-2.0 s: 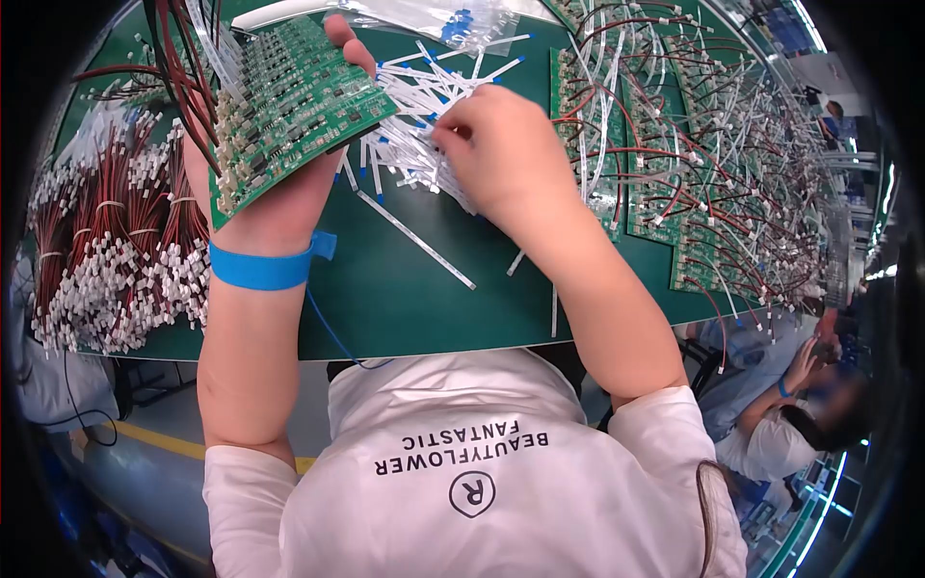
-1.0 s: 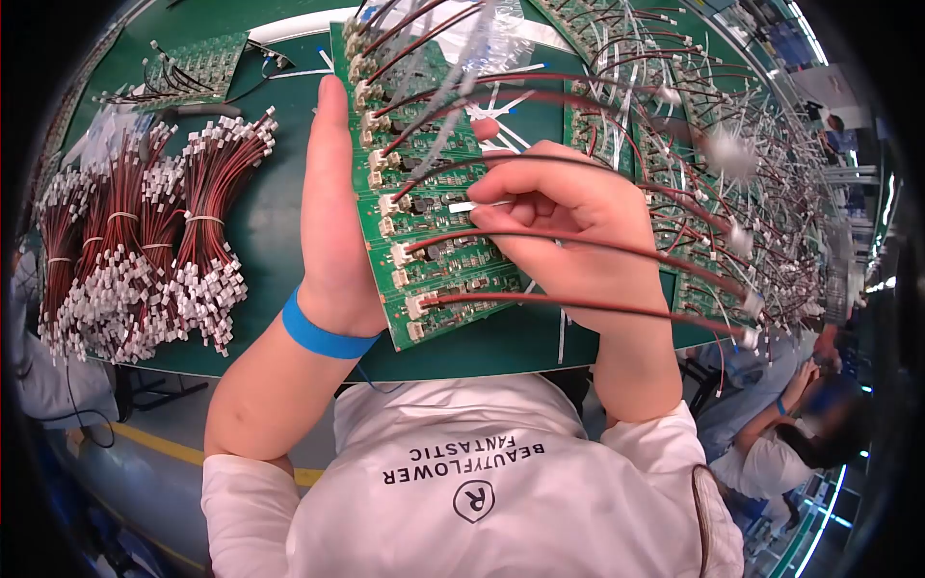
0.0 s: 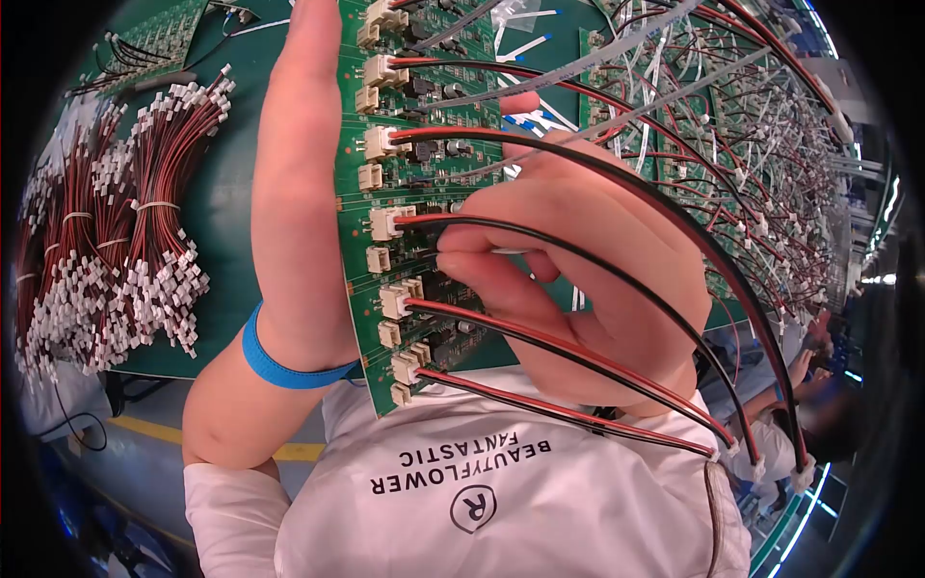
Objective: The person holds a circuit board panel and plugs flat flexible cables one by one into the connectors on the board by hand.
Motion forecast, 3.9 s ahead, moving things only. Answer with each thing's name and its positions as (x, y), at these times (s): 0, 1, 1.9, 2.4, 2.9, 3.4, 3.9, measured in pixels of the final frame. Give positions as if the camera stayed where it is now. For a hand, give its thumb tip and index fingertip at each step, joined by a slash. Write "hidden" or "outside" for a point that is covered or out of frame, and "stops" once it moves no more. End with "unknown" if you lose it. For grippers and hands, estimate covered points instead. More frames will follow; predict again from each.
green circuit board panel with wires: (422, 166) (406, 161) (214, 51) (211, 81) (210, 94) (205, 85) (260, 101)
small bunch of white flat cables with blue tips: hidden hidden hidden hidden (417, 105) (516, 101) (497, 78)
left hand: (385, 158)/outside (306, 31)/(499, 44) (122, 72)/outside (108, 81)/outside (101, 96)/outside (112, 90)/outside (152, 73)/outside
right hand: (480, 255)/(478, 239) (446, 256)/(434, 223) (513, 196)/(527, 164) (443, 133)/(453, 127) (425, 118)/(436, 111) (471, 75)/(465, 58) (470, 73)/(468, 44)

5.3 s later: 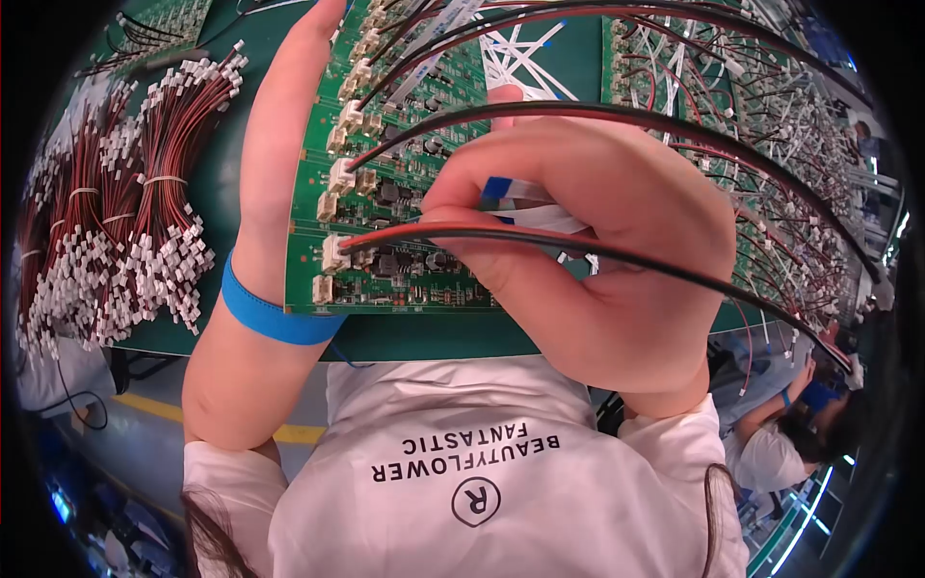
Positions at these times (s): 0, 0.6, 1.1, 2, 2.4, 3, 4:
green circuit board panel with wires: (397, 137) (388, 147) (378, 149) (366, 139) (366, 154) (358, 154) (354, 103)
white flat cable with blue tips: (441, 46) (467, 37) (488, 31) (463, 21) (479, 56) (438, 41) hidden
small bunch of white flat cables with blue tips: (542, 210) (496, 234) (449, 241) (446, 226) (485, 232) (454, 248) (494, 182)
white flat cable with blue tips: hidden (539, 130) (540, 145) (522, 160) (589, 95) (606, 164) (560, 64)
left hand: outside/(495, 11) (341, 13)/(464, 3) (313, 38)/(429, 22) (295, 45)/(403, 31) (294, 43)/(426, 32) (283, 47)/(400, 36) (276, 15)/(389, 5)
right hand: (461, 232)/(462, 210) (452, 251)/(438, 218) (436, 261)/(396, 235) (425, 238)/(385, 217) (429, 259)/(406, 206) (409, 246)/(389, 210) (422, 230)/(402, 143)

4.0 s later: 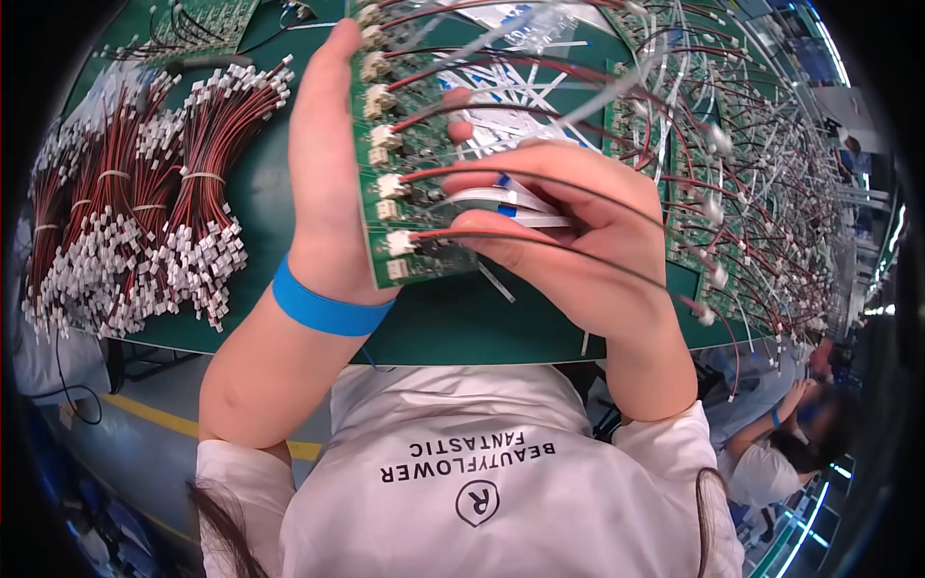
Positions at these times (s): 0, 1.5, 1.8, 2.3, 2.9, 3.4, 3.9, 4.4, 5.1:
green circuit board panel with wires: (408, 130) (404, 131) (404, 127) (407, 128) (417, 134) (416, 148) (408, 155) (394, 154) (412, 156)
small bunch of white flat cables with blue tips: (528, 207) (540, 220) (552, 233) (547, 234) (575, 238) (533, 250) (521, 267) (503, 276) (490, 280)
white flat cable with blue tips: (578, 113) (416, 69) (417, 71) (443, 99) (456, 108) (482, 136) (486, 139) (464, 151) hidden
left hand: (348, 40)/(441, 47) (339, 43)/(478, 50) (334, 45)/(459, 39) (338, 48)/(475, 42) (346, 70)/(481, 41) (357, 38)/(478, 41) (353, 41)/(476, 46) (334, 42)/(464, 28) (367, 33)/(486, 39)
right hand: (466, 243)/(459, 170) (505, 239)/(489, 193) (523, 228)/(491, 192) (489, 248)/(486, 210) (507, 234)/(506, 222) (461, 249)/(458, 222) (461, 265)/(464, 231) (449, 270)/(451, 254) (468, 286)/(466, 276)

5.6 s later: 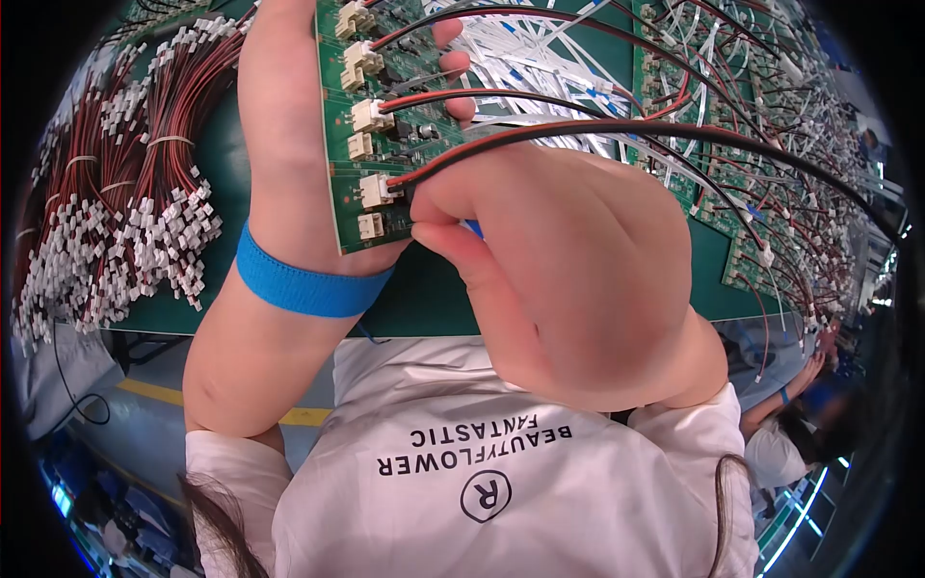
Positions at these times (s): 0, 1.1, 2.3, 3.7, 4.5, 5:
green circuit board panel with wires: (382, 81) (295, 34) (346, 36) (355, 57) (378, 65) (354, 74)
small bunch of white flat cables with blue tips: (474, 228) (613, 131) (555, 152) hidden hidden hidden
white flat cable with blue tips: hidden (495, 96) (511, 65) (619, 166) (704, 122) (604, 120)
left hand: outside outside outside outside outside (312, 26)/outside
right hand: (455, 231)/(442, 219) (525, 80)/(519, 74) (446, 194)/(428, 93) (424, 190)/(406, 163) (464, 196)/(462, 159) (421, 194)/(423, 176)

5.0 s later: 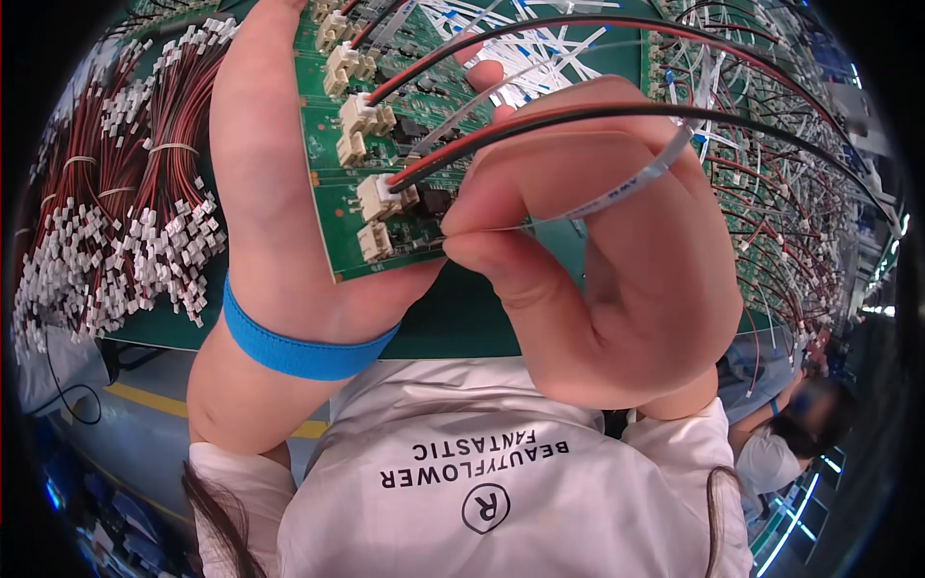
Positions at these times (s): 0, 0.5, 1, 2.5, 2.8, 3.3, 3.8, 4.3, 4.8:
green circuit board panel with wires: (390, 98) (383, 97) (379, 94) (453, 43) (492, 61) (593, 92) (552, 102) (533, 104) (538, 94)
white flat cable with blue tips: (643, 176) (623, 181) (621, 172) (722, 197) (649, 95) (569, 82) (377, 39) (401, 30) (494, 56)
left hand: (359, 43)/outside (353, 72)/outside (283, 45)/outside outside outside outside outside (444, 40)/outside outside
right hand: (460, 233)/(471, 219) (442, 242)/(447, 238) (440, 234)/(445, 229) (501, 267)/(503, 238) (565, 232)/(569, 204) (732, 106)/(722, 70) (551, 308)/(625, 212) (636, 272)/(660, 184) (588, 264)/(624, 210)

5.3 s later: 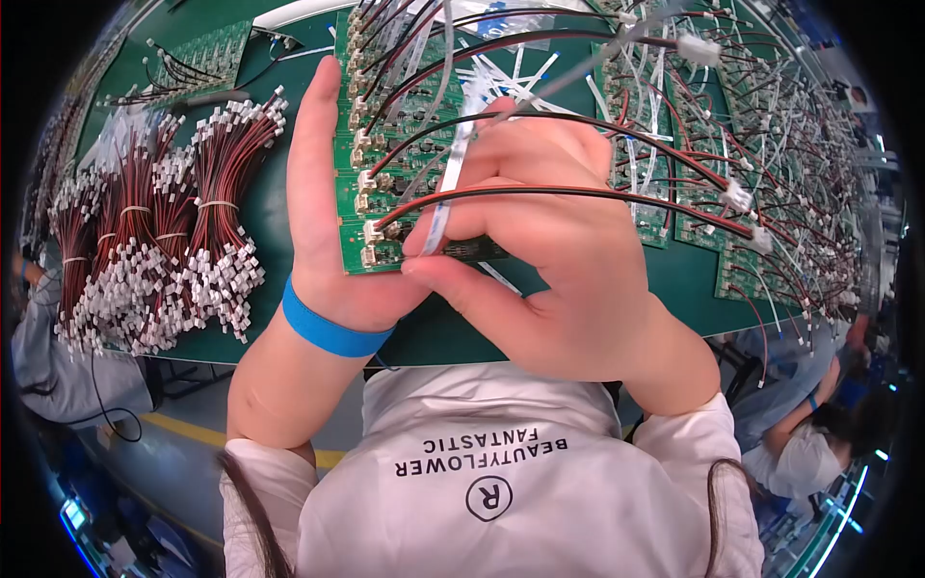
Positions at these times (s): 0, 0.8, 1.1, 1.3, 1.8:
green circuit board panel with wires: (405, 127) (371, 147) (370, 139) (383, 111) (468, 119)
white flat cable with blue tips: (460, 152) (562, 178) (574, 184) (595, 188) (597, 177)
left hand: (323, 81)/(440, 50) (292, 112)/(419, 66) (297, 103)/(421, 63) (288, 54)/(471, 36) (359, 56)/(544, 54)
right hand: (431, 275)/(432, 244) (428, 272)/(411, 257) (425, 273)/(405, 264) (444, 329)/(417, 269) (559, 181)/(582, 164)

